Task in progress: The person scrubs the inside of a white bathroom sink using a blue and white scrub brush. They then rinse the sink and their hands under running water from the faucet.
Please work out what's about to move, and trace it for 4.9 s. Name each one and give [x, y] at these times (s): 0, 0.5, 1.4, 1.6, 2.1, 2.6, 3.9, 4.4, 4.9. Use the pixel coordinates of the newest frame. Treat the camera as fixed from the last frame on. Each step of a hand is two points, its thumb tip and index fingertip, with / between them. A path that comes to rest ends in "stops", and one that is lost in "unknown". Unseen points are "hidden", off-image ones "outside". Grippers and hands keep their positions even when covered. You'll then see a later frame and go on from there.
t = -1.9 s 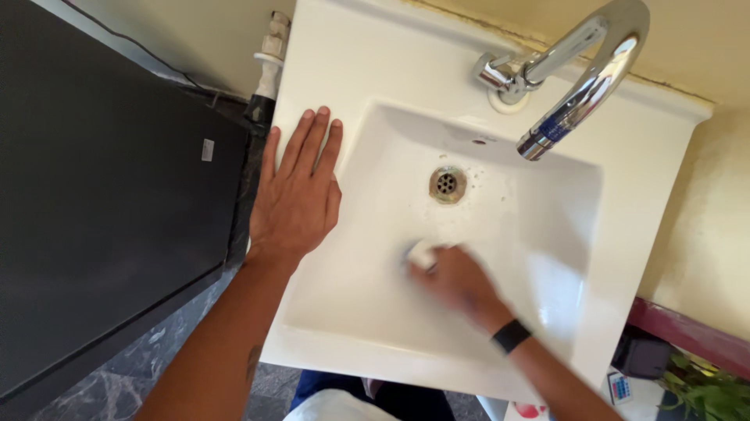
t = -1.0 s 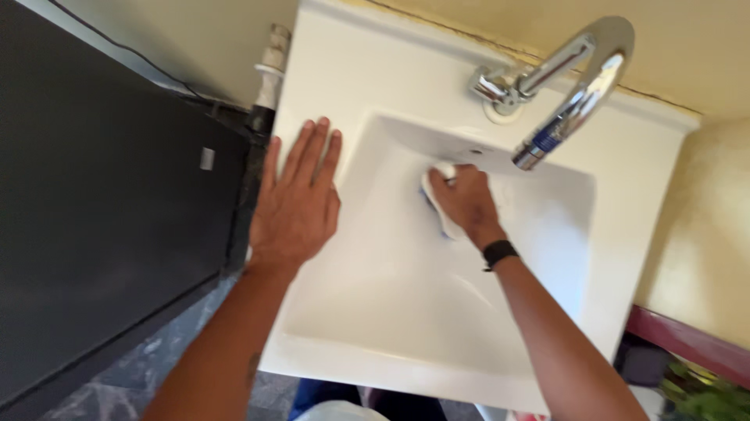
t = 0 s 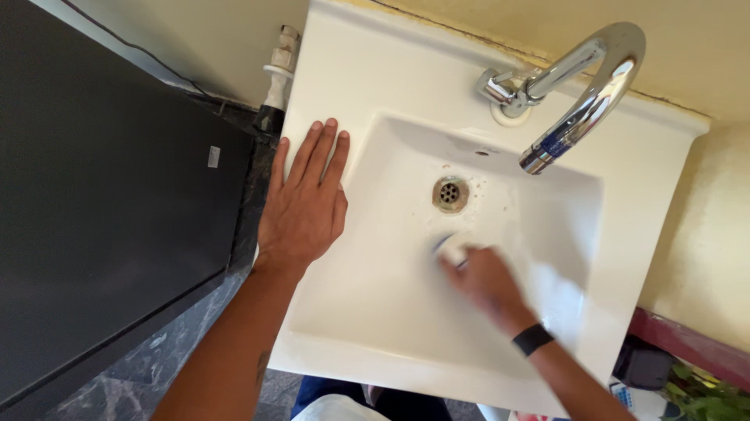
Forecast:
blue and white scrub brush: [459, 257] [431, 276] [495, 294] [452, 234] [475, 281] [455, 272] [451, 270] [454, 202] [449, 181]
right hand: [434, 257]/[457, 262] [414, 276]/[437, 292] [475, 266]/[487, 289] [435, 234]/[450, 253] [463, 256]/[480, 277] [440, 243]/[457, 268] [446, 230]/[456, 256] [440, 197]/[445, 216] [441, 173]/[441, 191]

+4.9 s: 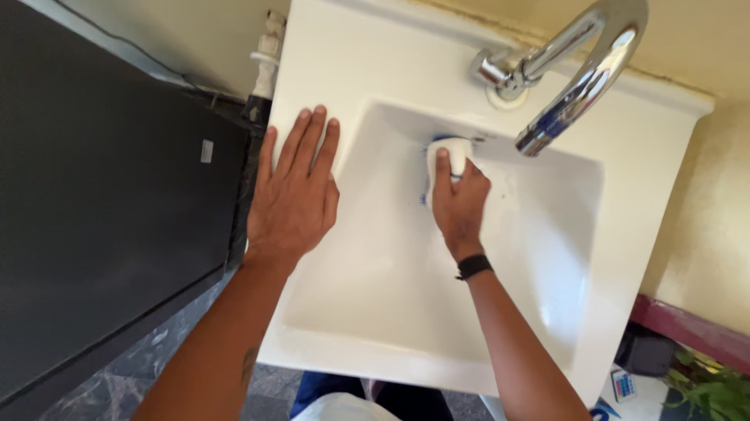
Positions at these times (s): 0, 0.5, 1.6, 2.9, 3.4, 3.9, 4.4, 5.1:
blue and white scrub brush: [448, 168] [452, 220] [419, 213] [462, 220] [465, 290] [459, 192] [463, 282] [443, 288]
right hand: [439, 160]/[440, 179] [457, 181]/[457, 204] [405, 199]/[422, 213] [423, 241]/[440, 246] [432, 308]/[453, 319] [427, 205]/[447, 217] [433, 295]/[450, 310] [414, 300]/[427, 316]

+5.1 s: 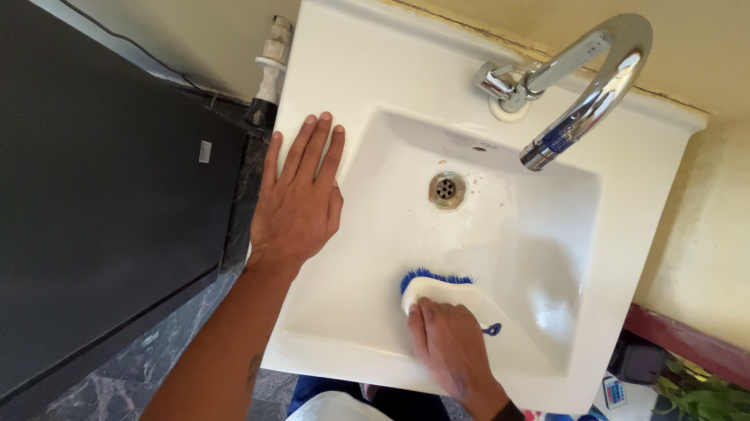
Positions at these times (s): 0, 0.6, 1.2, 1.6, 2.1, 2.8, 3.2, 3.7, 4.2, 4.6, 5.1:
blue and white scrub brush: [442, 295] [444, 280] [465, 262] [447, 242] [440, 272] [476, 288] [476, 217] [478, 236] [488, 265] [469, 196] [445, 311]
right hand: [413, 306]/[425, 322] [416, 299]/[428, 315] [432, 283]/[443, 300] [423, 248]/[433, 266] [408, 291]/[417, 298] [445, 308]/[455, 317] [448, 245]/[459, 253] [450, 266]/[464, 272] [464, 301]/[476, 303] [450, 229]/[461, 231] [430, 320]/[455, 326]

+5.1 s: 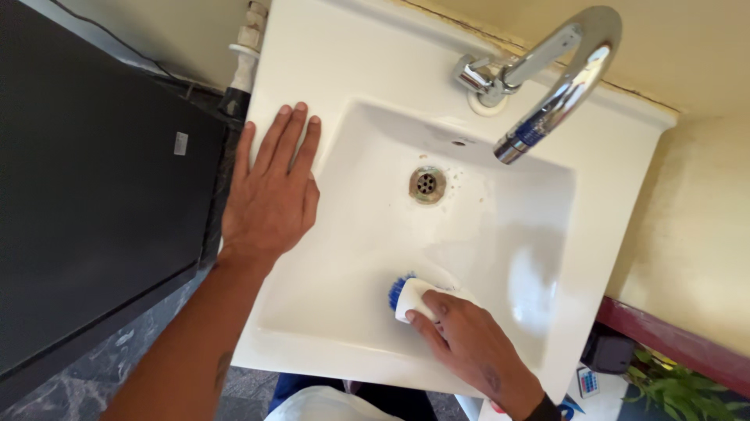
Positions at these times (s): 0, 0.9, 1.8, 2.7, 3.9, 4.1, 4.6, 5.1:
blue and white scrub brush: [424, 304] [443, 263] [415, 259] [382, 211] [378, 248] [425, 187] [401, 215] [455, 245]
right hand: [409, 314]/[434, 319] [415, 264]/[437, 269] [391, 253]/[412, 268] [366, 215]/[389, 223] [364, 252]/[392, 259] [402, 183]/[420, 195] [378, 217]/[405, 219] [437, 244]/[457, 223]

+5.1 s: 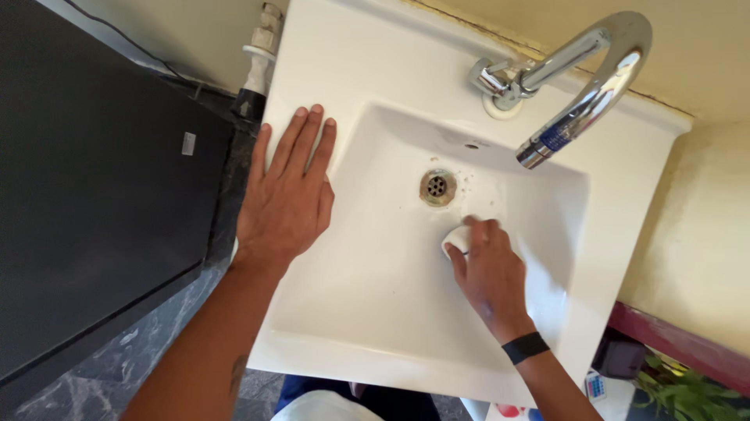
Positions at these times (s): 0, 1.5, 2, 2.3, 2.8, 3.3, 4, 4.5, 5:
blue and white scrub brush: [465, 248] [367, 222] [371, 217] [366, 262] [352, 225] [346, 245] [374, 181] [378, 175] [380, 192]
right hand: [447, 246]/[468, 226] [369, 213]/[370, 194] [382, 200]/[385, 185] [373, 222]/[373, 208] [392, 204]/[396, 191] [377, 216]/[377, 203] [407, 165]/[408, 155] [409, 165]/[417, 155] [396, 166]/[403, 155]

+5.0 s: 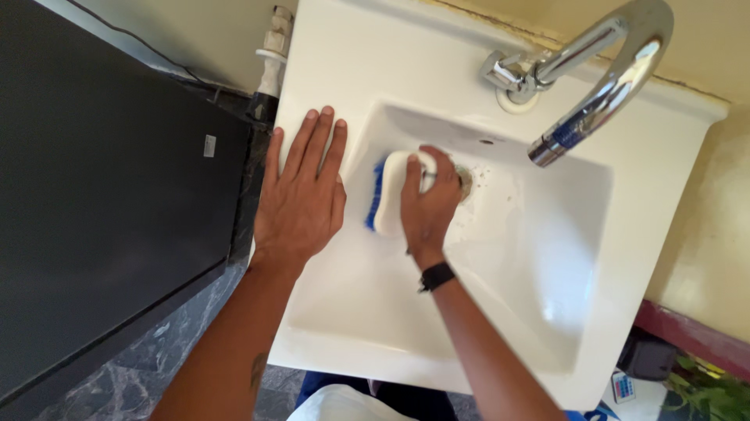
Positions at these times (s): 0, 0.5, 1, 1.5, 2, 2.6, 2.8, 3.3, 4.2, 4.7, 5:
blue and white scrub brush: [396, 191] [416, 194] [440, 216] [467, 253] [485, 251] [470, 262] [458, 206] [488, 221] [400, 247] [422, 201] [487, 251]
right hand: [411, 165]/[419, 153] [415, 173]/[423, 159] [436, 199]/[440, 183] [460, 230]/[463, 215] [472, 229]/[478, 214] [469, 234]/[476, 221] [457, 182]/[466, 169] [475, 201]/[483, 187] [404, 231]/[407, 215] [414, 194]/[419, 177] [478, 227]/[483, 212]

